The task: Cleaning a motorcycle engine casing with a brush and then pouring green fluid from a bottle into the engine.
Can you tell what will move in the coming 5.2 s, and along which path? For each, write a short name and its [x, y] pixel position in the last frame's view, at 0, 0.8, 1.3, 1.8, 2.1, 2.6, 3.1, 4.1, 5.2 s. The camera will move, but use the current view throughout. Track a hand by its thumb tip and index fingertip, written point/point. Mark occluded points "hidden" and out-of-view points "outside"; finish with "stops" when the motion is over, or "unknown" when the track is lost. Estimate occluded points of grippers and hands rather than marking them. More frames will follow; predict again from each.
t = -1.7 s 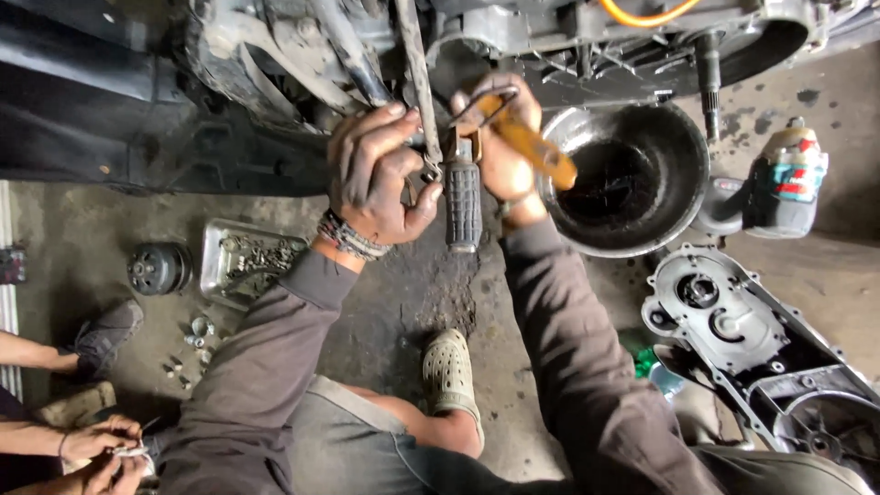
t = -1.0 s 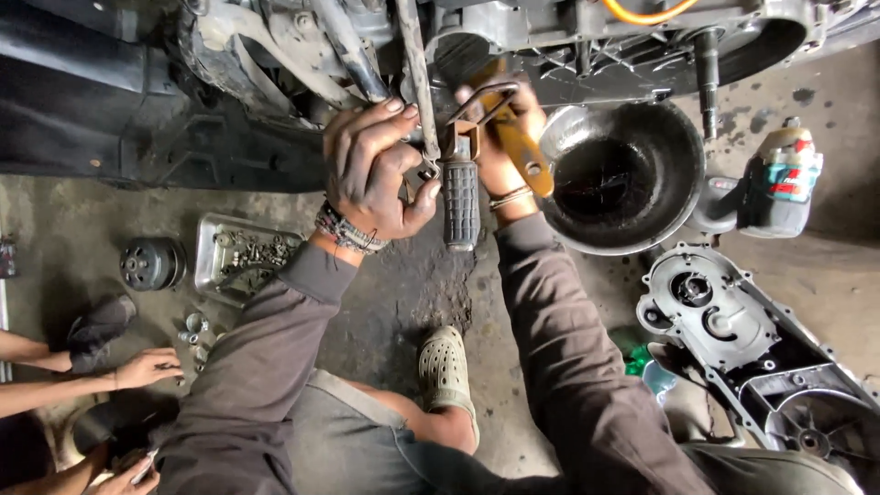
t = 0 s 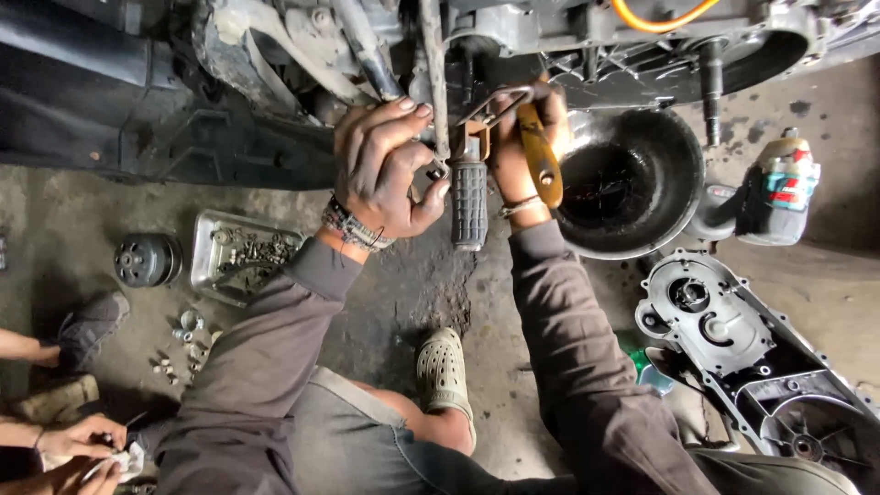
paintbrush with yellow-orange handle: [533, 138] [528, 152] [514, 160] [473, 155] [451, 136] [468, 165] [489, 172] [476, 204] [559, 146]
right hand: [505, 88]/[520, 97] [509, 114]/[517, 122] [499, 125]/[509, 140] [452, 151]/[454, 146] [452, 144]/[453, 145] [472, 157]/[483, 174] [484, 154]/[492, 160] [455, 183]/[466, 193] [529, 128]/[528, 107]

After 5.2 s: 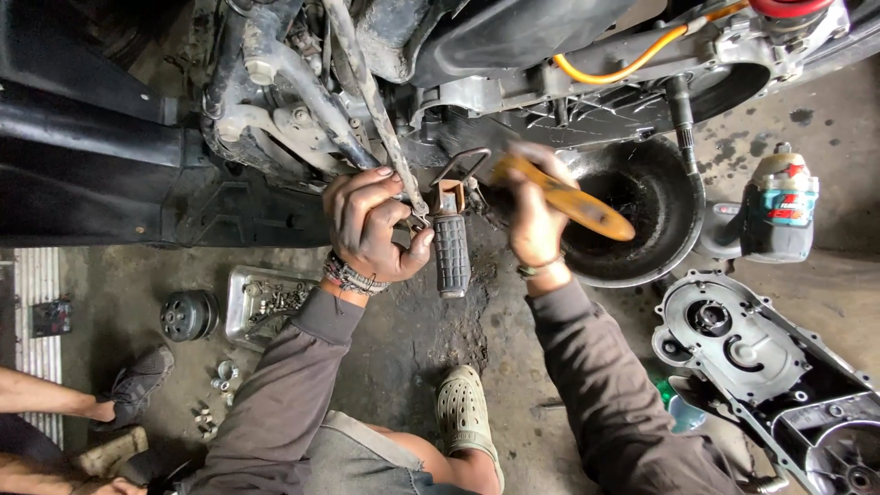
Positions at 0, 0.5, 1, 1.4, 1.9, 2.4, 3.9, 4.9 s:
paintbrush with yellow-orange handle: [543, 186] [489, 154] [454, 154] [499, 222] [544, 196] [602, 193] [604, 256] [585, 301]
plastic bottle of green fluid with blue cap: [681, 408] [681, 408] [681, 408] [681, 408] [681, 408] [681, 408] [681, 408] [674, 468]
left hand: [429, 238]/[406, 212] [434, 238]/[410, 211] [431, 238]/[406, 211] [433, 237]/[410, 209] [434, 232]/[410, 205] [483, 274]/[471, 245] [513, 295]/[515, 280] [580, 291]/[574, 279]
right hand: [512, 172]/[509, 153] [437, 144]/[444, 130] [424, 165]/[436, 161] [477, 195]/[491, 196] [533, 183]/[535, 181] [583, 174]/[589, 175] [595, 255]/[594, 242] [675, 446]/[665, 434]

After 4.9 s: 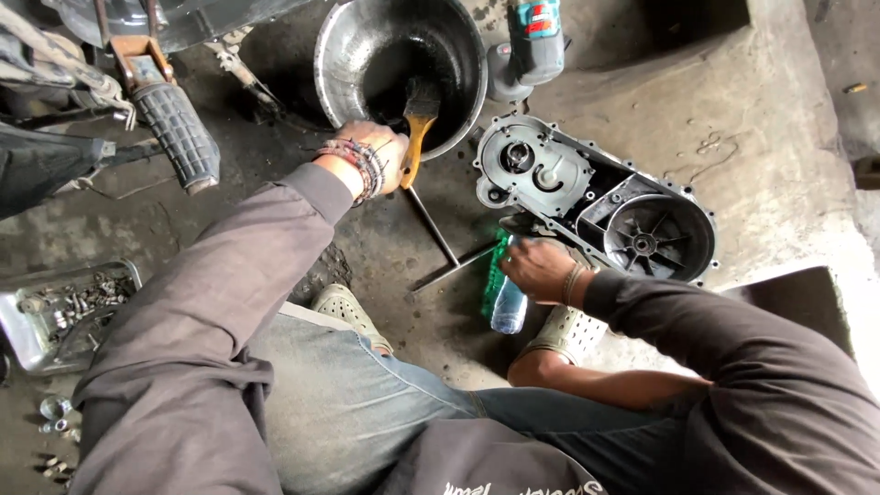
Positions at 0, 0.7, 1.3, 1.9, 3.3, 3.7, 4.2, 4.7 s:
plastic bottle of green fluid with blue cap: [506, 285] [509, 301] [416, 183] [353, 70] [376, 49] [382, 37] [406, 41] [420, 42]
left hand: [400, 165]/[394, 156] [413, 161]/[404, 157] [364, 160]/[353, 159] [345, 172]/[340, 160] [353, 171]/[342, 172] [354, 171]/[349, 162] [357, 169]/[352, 166] [366, 167]/[353, 167]
right hand: [521, 276]/[512, 270] [497, 299]/[520, 286] [435, 151]/[437, 130] outside/[374, 21] [394, 26]/[389, 21] [410, 17]/[405, 9] [429, 18]/[424, 10] [445, 21]/[443, 17]

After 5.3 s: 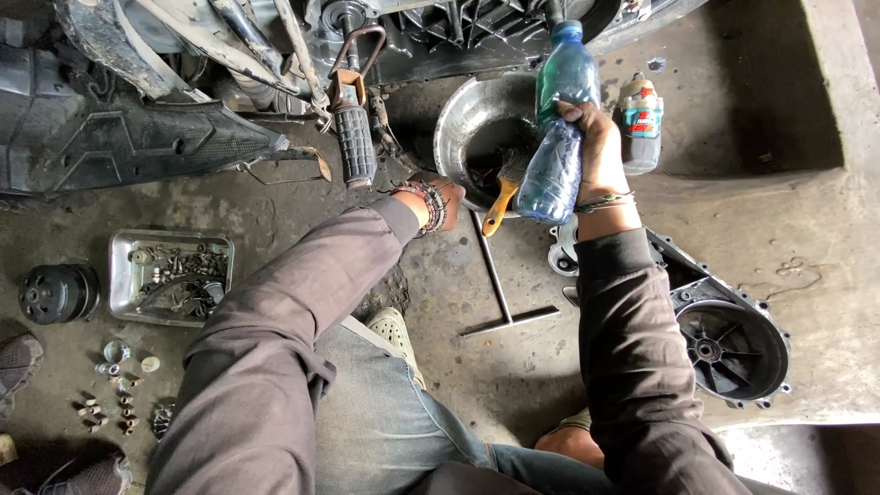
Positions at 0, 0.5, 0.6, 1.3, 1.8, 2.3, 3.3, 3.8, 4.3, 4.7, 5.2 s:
plastic bottle of green fluid with blue cap: [560, 125] [577, 124] [579, 124] [587, 133] [579, 132] [596, 138] [596, 138] [571, 131] [558, 132] [537, 131] [514, 132]
left hand: [455, 214]/[446, 210] [455, 213]/[448, 208] [455, 211]/[446, 209] [453, 207]/[441, 208] [460, 211]/[446, 207] [466, 203]/[463, 197] [471, 206]/[461, 192] [470, 203]/[462, 193] [466, 201]/[458, 195] [506, 89]/[513, 117] [539, 100]/[528, 129]
right hand: [571, 114]/[566, 111] [589, 112]/[581, 107] [594, 113]/[587, 108] [596, 121]/[591, 117] [579, 126]/[578, 118] [596, 127]/[595, 118] [599, 128]/[589, 123] [570, 122]/[572, 108] [557, 123]/[559, 108] [534, 121]/[539, 107] [521, 124]/[520, 110]

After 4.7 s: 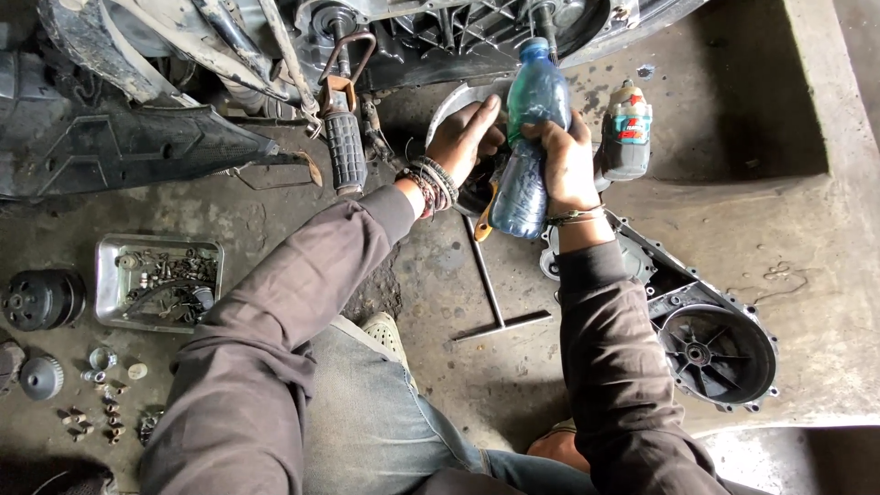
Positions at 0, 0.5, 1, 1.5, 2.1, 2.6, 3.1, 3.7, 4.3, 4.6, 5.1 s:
plastic bottle of green fluid with blue cap: [529, 139] [507, 140] [508, 138] [504, 137] [489, 133] [541, 117] [571, 131] [553, 134] [596, 144] [602, 152] [604, 162]
left hand: [500, 98]/[506, 125] [532, 109]/[521, 137] [524, 103]/[512, 129] [516, 97]/[506, 129] [497, 78]/[490, 112] [576, 37]/[568, 79] [555, 118]/[570, 74] [546, 117]/[555, 85] [598, 86]/[601, 97] [610, 92]/[605, 107] [610, 107]/[588, 121]
right hand: [527, 130]/[532, 116] [514, 132]/[513, 119] [504, 132]/[507, 121] [497, 125]/[507, 115] [492, 109]/[507, 84] [505, 136]/[550, 80] [528, 161]/[569, 84] [520, 168]/[564, 87] [564, 165]/[619, 84] [580, 171]/[630, 96] [581, 182]/[628, 115]

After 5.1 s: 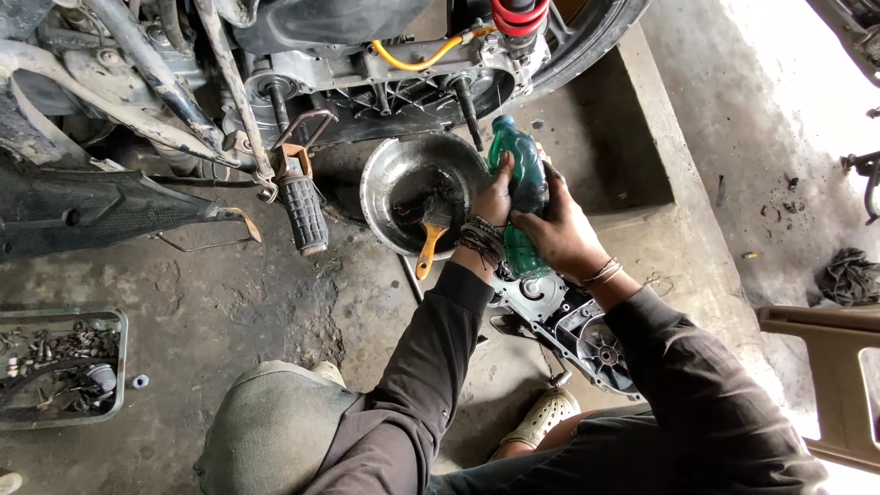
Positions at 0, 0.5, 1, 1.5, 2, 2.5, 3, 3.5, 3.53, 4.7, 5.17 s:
plastic bottle of green fluid with blue cap: [520, 197] [522, 200] [509, 183] [466, 182] [472, 177] [492, 179] [503, 179] [513, 181] [514, 181] [502, 179] [485, 176]
left hand: [520, 153]/[501, 162] [529, 165]/[498, 167] [505, 142]/[500, 154] [455, 132]/[454, 147] [468, 134]/[473, 144] [495, 143]/[496, 154] [510, 145]/[507, 159] [520, 138]/[518, 155] [520, 138]/[519, 154] [507, 141]/[510, 149] [489, 144]/[485, 141]
right hand: [507, 215]/[536, 161] [506, 222]/[529, 173] [497, 209]/[527, 147] [457, 203]/[479, 136] [463, 202]/[489, 137] [487, 202]/[520, 141] [493, 206]/[530, 141] [504, 206]/[539, 146] [504, 206]/[540, 146] [492, 207]/[531, 141] [478, 206]/[512, 138]

